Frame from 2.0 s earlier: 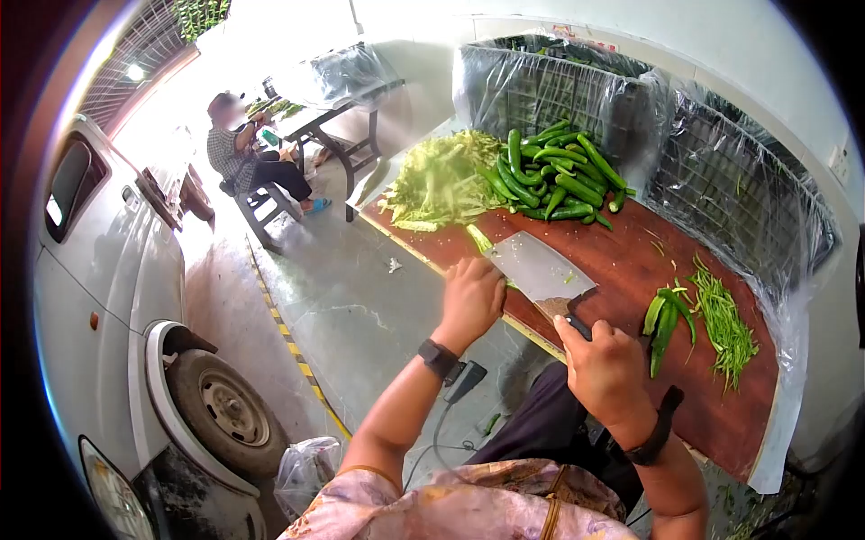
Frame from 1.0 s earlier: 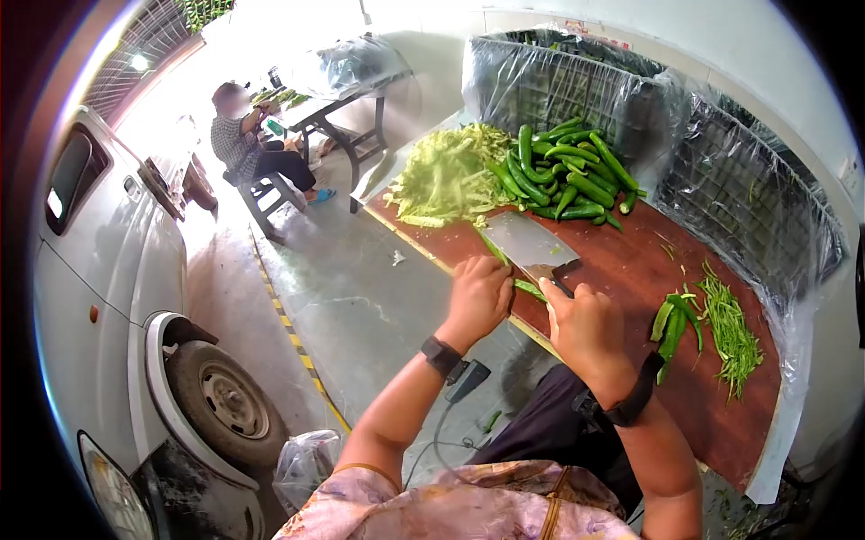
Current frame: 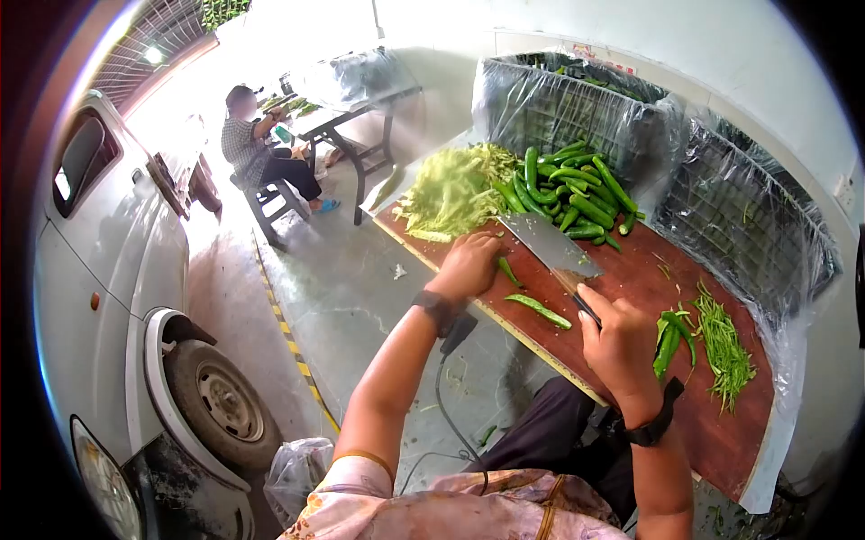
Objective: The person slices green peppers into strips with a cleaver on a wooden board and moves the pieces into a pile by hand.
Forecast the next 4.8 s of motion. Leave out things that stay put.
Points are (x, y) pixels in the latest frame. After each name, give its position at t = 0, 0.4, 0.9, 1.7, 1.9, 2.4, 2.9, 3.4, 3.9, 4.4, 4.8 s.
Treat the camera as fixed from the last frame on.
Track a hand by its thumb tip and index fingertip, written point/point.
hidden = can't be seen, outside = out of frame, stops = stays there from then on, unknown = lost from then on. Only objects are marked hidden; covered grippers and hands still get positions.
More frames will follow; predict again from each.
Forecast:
steel cleaver with black handle: (557, 256) (544, 289) (544, 291) (532, 304) (528, 294) (510, 274) (548, 261) (596, 245) (604, 294) (573, 334) (565, 328)
short green pepper strip: (507, 269) (484, 255) (487, 256) (484, 259) (481, 258) (491, 260) (502, 263) (530, 248) (570, 274) (610, 302) (610, 302)
split green pepper piece: (538, 309) (538, 309) (538, 309) (538, 309) (538, 309) (538, 309) (538, 309) (538, 309) (529, 292) (526, 294) (516, 286)
left hand: (493, 258)/(506, 241) (484, 281)/(485, 268) (484, 289)/(490, 276) (496, 300)/(492, 285) (496, 299)/(491, 286) (495, 301)/(490, 292) (491, 292)/(490, 281) (503, 276)/(506, 268) (516, 298)/(511, 293) (515, 315)/(513, 309) (517, 317)/(512, 313)
right hand: (587, 314)/(583, 285) (570, 346)/(568, 318) (572, 352)/(568, 324) (550, 369)/(542, 340) (542, 359)/(535, 332) (521, 340)/(512, 307) (528, 243)/(529, 234) (620, 307)/(624, 278) (626, 363)/(632, 334) (595, 404)/(594, 374) (588, 403)/(576, 369)

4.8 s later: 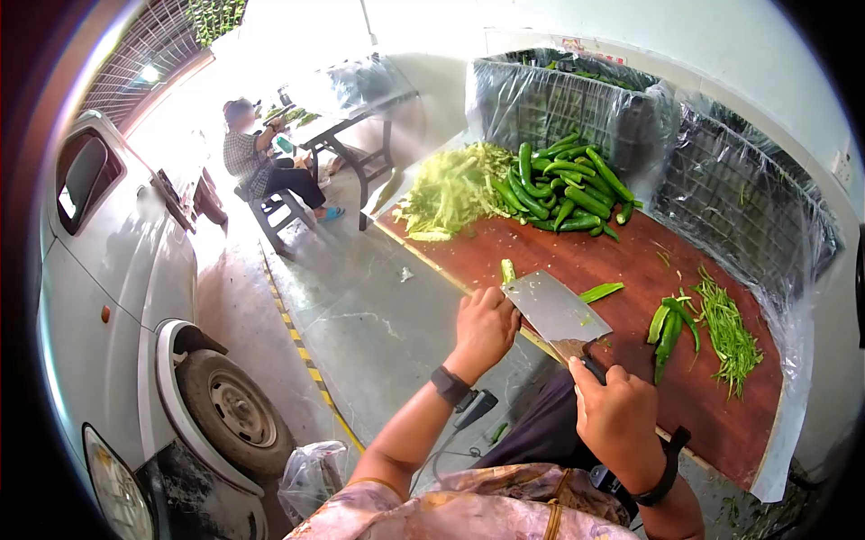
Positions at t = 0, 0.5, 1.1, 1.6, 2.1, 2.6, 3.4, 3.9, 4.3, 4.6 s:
steel cleaver with black handle: (561, 317) (589, 288) (580, 312) (564, 304) (534, 247) (675, 230) (684, 273) (641, 312) (643, 338) (637, 346)
short green pepper strip: (601, 292) (601, 292) (601, 292) (601, 292) (601, 292) (606, 291) (654, 293) stops
split green pepper piece: (508, 277) (508, 276) (509, 276) (507, 273) (507, 272) (582, 278) (635, 323) stops
long curved green pepper: hidden hidden hidden hidden hidden hidden (566, 219) (577, 245) (559, 301) (569, 301)
left hand: (516, 310)/(511, 307) (523, 306)/(525, 293) (512, 299)/(513, 286) (510, 302)/(507, 298) (511, 296)/(513, 287) (580, 285)/(574, 271) (583, 234)/(582, 227) (581, 257)/(591, 236) (562, 313)/(568, 292) (561, 314)/(575, 289)
right hand: (588, 391)/(573, 358) (617, 366)/(615, 334) (607, 379)/(603, 350) (594, 369)/(578, 339) (564, 302)/(557, 275) (702, 304)/(708, 273) (710, 347)/(705, 331) (673, 377)/(663, 371) (650, 392)/(642, 394) (645, 399)/(634, 397)

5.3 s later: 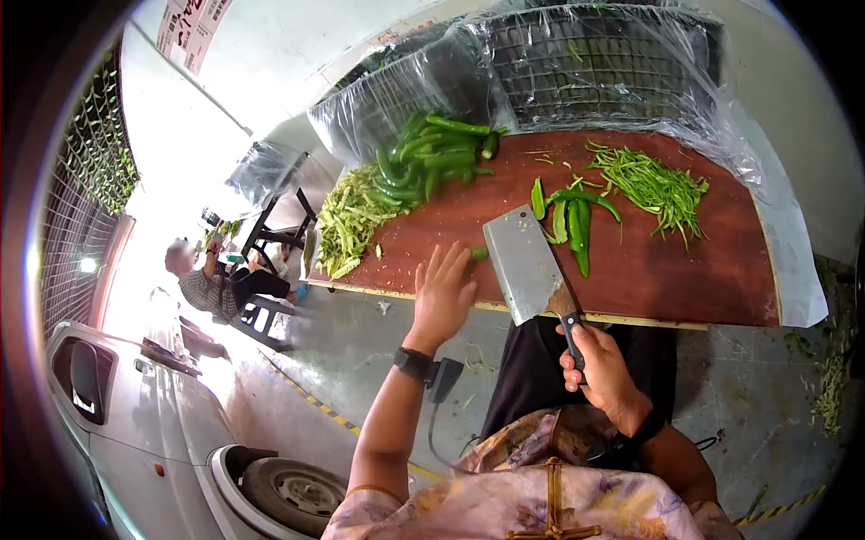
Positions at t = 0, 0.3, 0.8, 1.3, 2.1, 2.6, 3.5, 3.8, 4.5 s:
steel cleaver with black handle: (531, 271) (531, 273) (522, 273) (506, 268) (492, 272) (469, 283) (456, 288) (457, 286) (484, 235)
long curved green pepper: (462, 255) (462, 254) (461, 256) (456, 258) (455, 262) (457, 263) (449, 249) (449, 254) (385, 248)
left hand: (470, 283)/(464, 246) (471, 281)/(465, 246) (469, 278)/(465, 245) (454, 286)/(443, 249) (446, 292)/(429, 257) (446, 295)/(429, 258) (437, 298)/(418, 262) (425, 276)/(423, 257) (379, 261)/(378, 258)
right hand: (575, 320)/(557, 327) (573, 323)/(556, 331) (557, 328)/(545, 338) (539, 321)/(531, 330) (528, 323)/(521, 332) (505, 332)/(501, 343) (491, 330)/(488, 343) (496, 328)/(493, 340) (536, 281)/(528, 277)

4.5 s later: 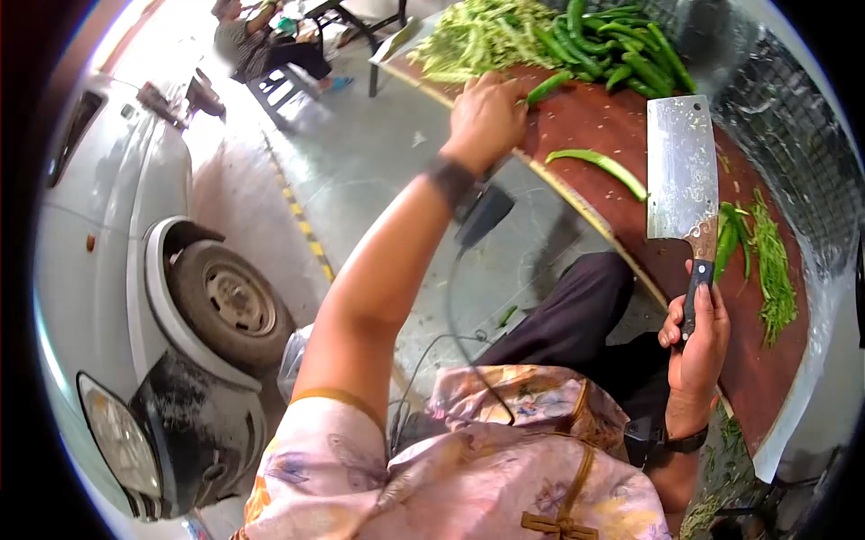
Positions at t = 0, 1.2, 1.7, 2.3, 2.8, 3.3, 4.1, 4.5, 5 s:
steel cleaver with black handle: (685, 189) (693, 192) (698, 190) (696, 181) (723, 216) (714, 205) (702, 198) (736, 241) (704, 212)
green pepper half with pale interior: (601, 163) (597, 157) (609, 166) (614, 170) (618, 171) (618, 171) (621, 171) (625, 164) (608, 146)
left hand: (522, 99)/(518, 94) (567, 157)/(571, 150) (573, 170)/(589, 151) (599, 179)/(604, 155) (600, 180)/(604, 159) (601, 182)/(603, 160) (604, 179)/(604, 162) (601, 171)/(605, 152) (603, 195)/(596, 182)
right hand: (702, 281)/(686, 263) (720, 305)/(726, 274) (777, 284)/(769, 244) (779, 250)/(764, 216) (797, 279)/(781, 246) (786, 297)/(775, 254) (774, 286)/(766, 247) (788, 336)/(787, 298) (737, 320)/(738, 275)

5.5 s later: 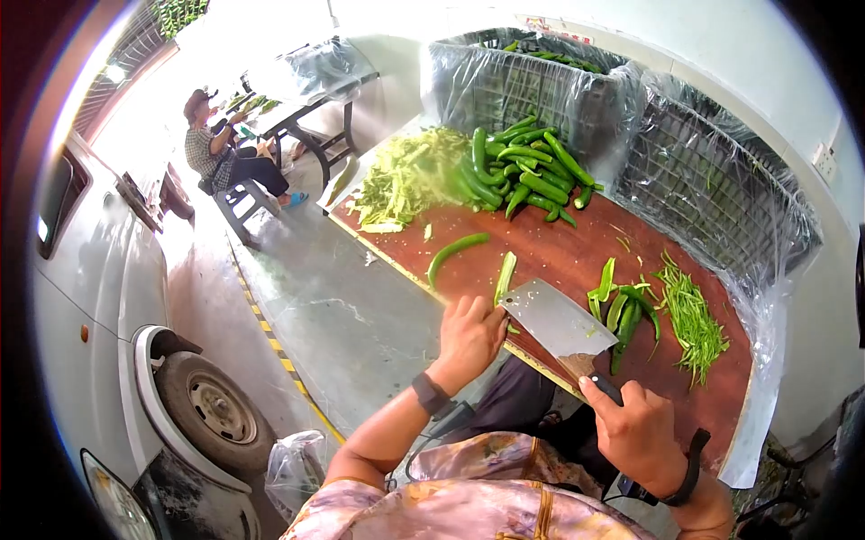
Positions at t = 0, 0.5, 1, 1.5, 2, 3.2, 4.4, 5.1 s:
steel cleaver with black handle: (564, 331) (548, 314) (515, 251) (565, 264) (546, 291) (552, 274) (579, 297) (561, 310)
long curved green pepper: (451, 247) (451, 247) (451, 247) (451, 247) (451, 247) (449, 231) (490, 271) (477, 305)
green pepper half with pale interior: (504, 281) (490, 278) (496, 285) (499, 275) (492, 275) (582, 300) stops
left hand: (502, 321)/(500, 313) (505, 321)/(504, 315) (503, 320)/(506, 305) (507, 312)/(509, 301) (507, 315)/(510, 300) (460, 269)/(458, 260) (465, 293)/(469, 282) (468, 293)/(473, 280)
right hand: (602, 411)/(582, 383) (578, 393)/(560, 363) (550, 314)/(532, 284) (601, 336)/(592, 305) (578, 366)/(561, 332) (590, 349)/(585, 318) (638, 357)/(637, 333) (645, 348)/(632, 325)

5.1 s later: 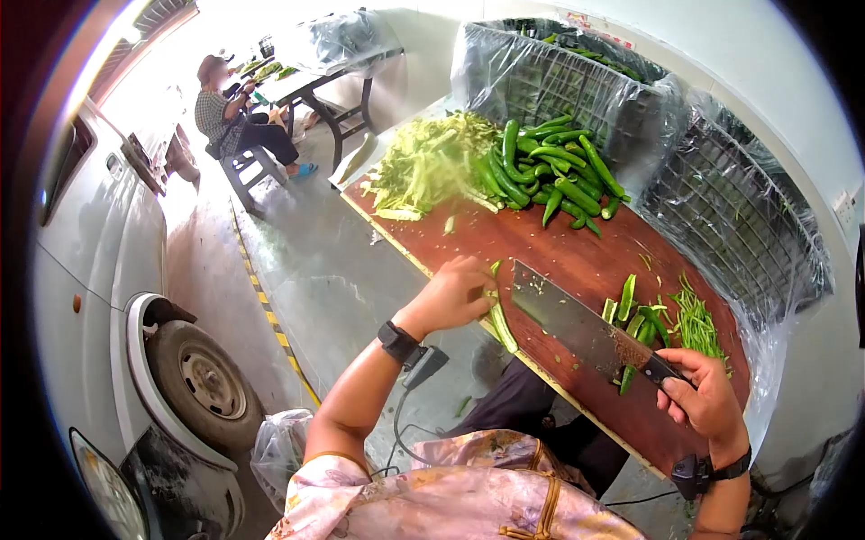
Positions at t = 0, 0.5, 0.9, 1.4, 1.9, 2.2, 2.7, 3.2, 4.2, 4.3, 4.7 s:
steel cleaver with black handle: (585, 331) (561, 324) (561, 338) (591, 377) (594, 346) (583, 337) (590, 349) (606, 362) (598, 347) (596, 338) (587, 331)
long curved green pepper: (497, 313) (495, 314) (494, 316) (499, 310) (518, 303) (519, 307) (528, 308) (529, 307) (524, 278) (523, 275) (533, 273)
left hand: (487, 297)/(494, 284) (489, 306)/(495, 287) (484, 303)/(493, 288) (483, 305)/(500, 278) (493, 307)/(510, 298) (492, 306)/(509, 297) (497, 302)/(507, 297) (494, 301)/(504, 297) (481, 308)/(496, 290) (486, 309)/(500, 291) (500, 310)/(508, 295)
right hand: (664, 381)/(653, 355) (643, 374)/(632, 353) (640, 388)/(630, 367) (672, 427)/(663, 402) (675, 409)/(672, 380) (665, 394)/(662, 362) (664, 401)/(659, 364) (676, 421)/(672, 385) (642, 427)/(636, 395) (638, 422)/(633, 390) (622, 410)/(617, 377)

